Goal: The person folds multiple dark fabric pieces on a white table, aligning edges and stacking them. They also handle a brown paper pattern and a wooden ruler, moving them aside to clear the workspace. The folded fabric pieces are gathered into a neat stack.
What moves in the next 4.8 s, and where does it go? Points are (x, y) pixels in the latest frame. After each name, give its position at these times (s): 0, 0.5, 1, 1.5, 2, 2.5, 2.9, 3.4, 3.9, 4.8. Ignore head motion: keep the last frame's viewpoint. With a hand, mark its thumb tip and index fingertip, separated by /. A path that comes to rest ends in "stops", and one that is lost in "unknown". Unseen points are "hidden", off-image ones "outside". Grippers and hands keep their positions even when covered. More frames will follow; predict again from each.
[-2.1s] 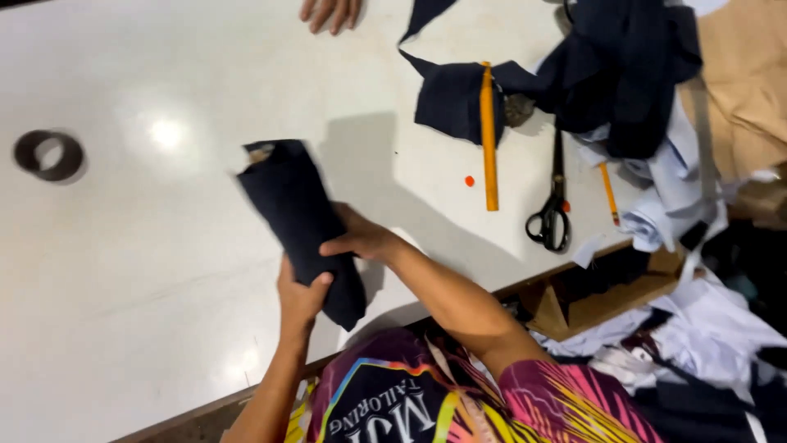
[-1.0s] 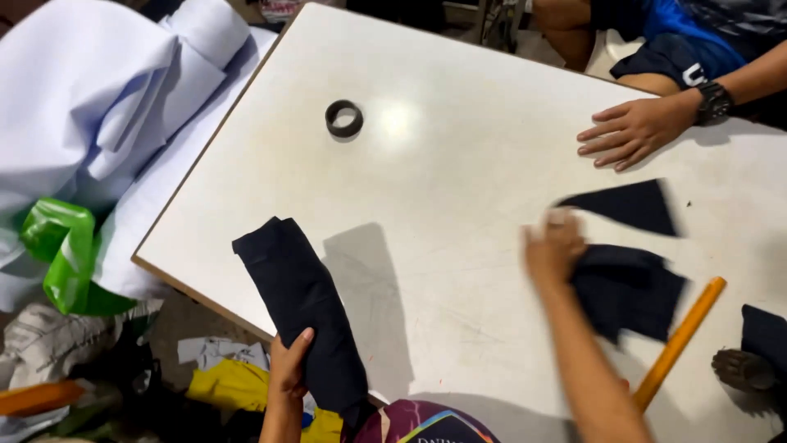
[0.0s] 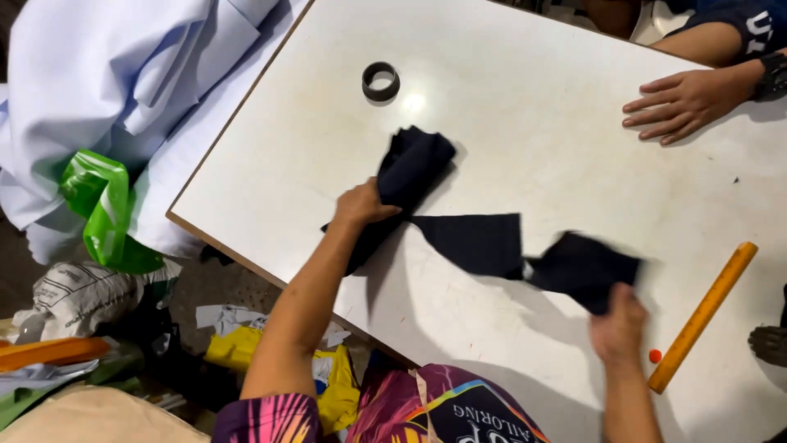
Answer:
rolled bundle of dark fabric: (393, 194) (388, 191) (475, 276) (465, 272) (455, 268) (455, 268) (455, 268) (416, 252) (429, 243) (423, 284)
long dark fabric scrap strip: (482, 244) (451, 255) (484, 292) (478, 305) (492, 337) (506, 354) (496, 362) (370, 194) stops
left hand: (399, 209)/(376, 186) (366, 213)/(339, 188) (445, 296)/(421, 257) (440, 297)/(413, 257) (372, 233)/(372, 231) (404, 232)/(405, 242) (356, 176)/(361, 181) (375, 163)/(378, 167) (385, 139)/(383, 120) (410, 301)/(412, 289)
right hand: (595, 286)/(588, 276) (603, 352)/(616, 339) (525, 372)/(519, 354) (529, 416)/(522, 407) (534, 406)/(523, 385) (522, 362)/(515, 349) (534, 414)/(533, 407) (406, 224)/(413, 212) (416, 246)/(424, 240) (433, 325)/(440, 310)

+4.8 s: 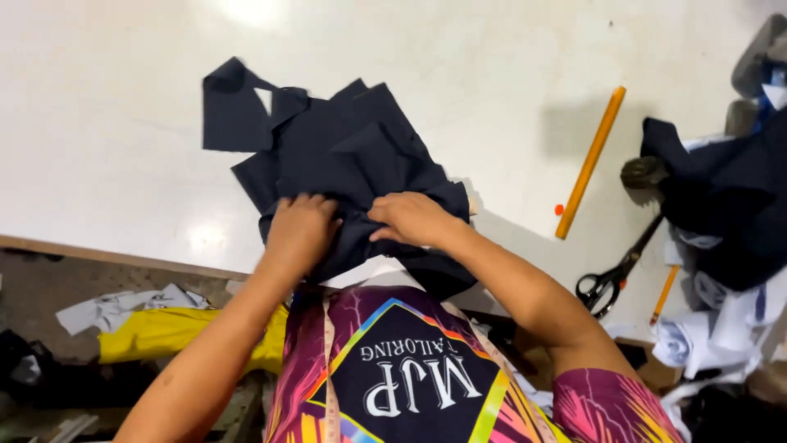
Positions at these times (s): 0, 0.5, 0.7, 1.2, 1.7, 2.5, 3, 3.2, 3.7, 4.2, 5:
rolled bundle of dark fabric: (359, 203) (334, 207) (327, 189) (302, 168) (327, 137) (299, 85) (400, 188) (404, 202) (388, 222) (399, 209) (413, 255)
long dark fabric scrap strip: (243, 111) (243, 111) (243, 111) (243, 111) (366, 196) (337, 133) (321, 146) (327, 150) (318, 161) (321, 193) (368, 242)
left hand: (339, 223)/(336, 210) (353, 230)/(350, 194) (363, 228)/(361, 177) (350, 194)/(343, 138) (341, 176)/(337, 117) (291, 130)/(241, 44) (381, 235)/(387, 180) (380, 243)/(391, 190) (353, 207)/(361, 171) (321, 175)/(319, 168) (362, 230)/(371, 243)
right hand: (372, 241)/(373, 222) (381, 228)/(366, 199) (372, 199)/(365, 184) (361, 177)/(351, 146) (355, 214)/(348, 199) (336, 179)/(340, 153) (423, 259)/(441, 254) (426, 267)/(427, 253) (363, 213)/(373, 191) (359, 249)/(371, 197) (375, 232)/(365, 223)

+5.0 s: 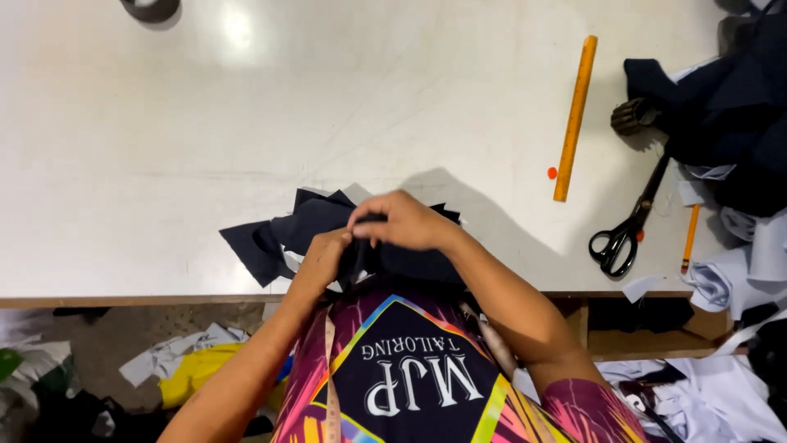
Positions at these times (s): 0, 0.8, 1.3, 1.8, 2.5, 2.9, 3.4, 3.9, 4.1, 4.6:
rolled bundle of dark fabric: (366, 240) (362, 214) (358, 209) (359, 215) (361, 213) (360, 209) (365, 227) (362, 222) (361, 204) (337, 248)
long dark fabric scrap strip: (359, 244) (363, 204) (359, 200) (357, 212) (365, 203) (361, 208) (376, 224) (374, 222) (372, 195) (358, 245)
left hand: (349, 233)/(362, 244) (353, 214)/(344, 238) (360, 211)/(355, 202) (354, 211)/(350, 222) (363, 213)/(355, 221) (358, 224)/(347, 219) (349, 260)/(333, 272) (345, 264)/(329, 281) (317, 204)/(322, 222) (353, 255)/(364, 255)
right hand: (355, 232)/(345, 225) (371, 208)/(371, 178) (374, 202)/(364, 195) (364, 224)/(367, 213) (385, 230)/(374, 212) (367, 181)/(351, 207) (430, 146)/(420, 170) (439, 137)/(430, 163) (447, 135)/(428, 161) (364, 177)/(366, 203)

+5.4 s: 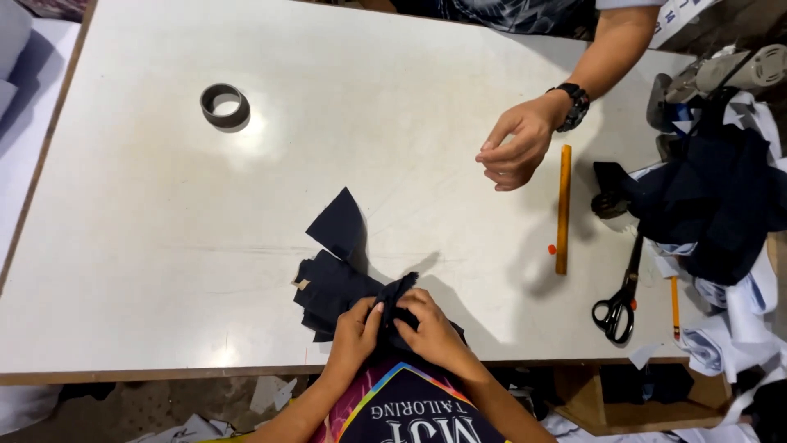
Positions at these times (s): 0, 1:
long dark fabric scrap strip: (389, 297) (394, 313)
left hand: (380, 306)/(386, 307) (393, 321)/(383, 321)

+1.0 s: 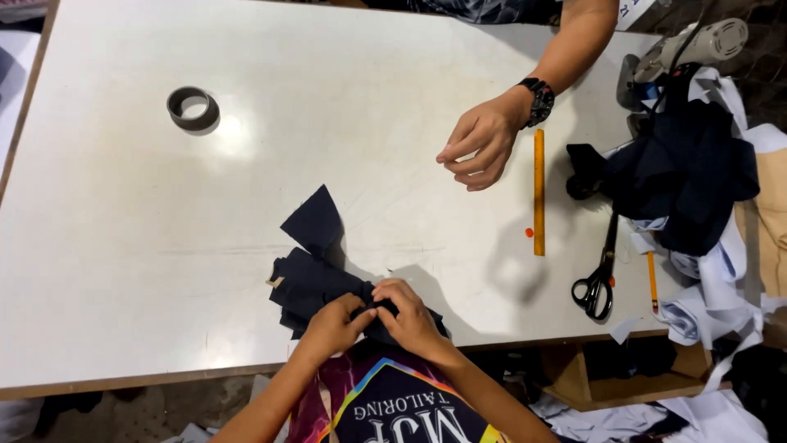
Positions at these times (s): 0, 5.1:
left hand: (373, 313)/(363, 315) (464, 328)/(481, 332)
right hand: (376, 306)/(376, 299) (615, 387)/(608, 389)

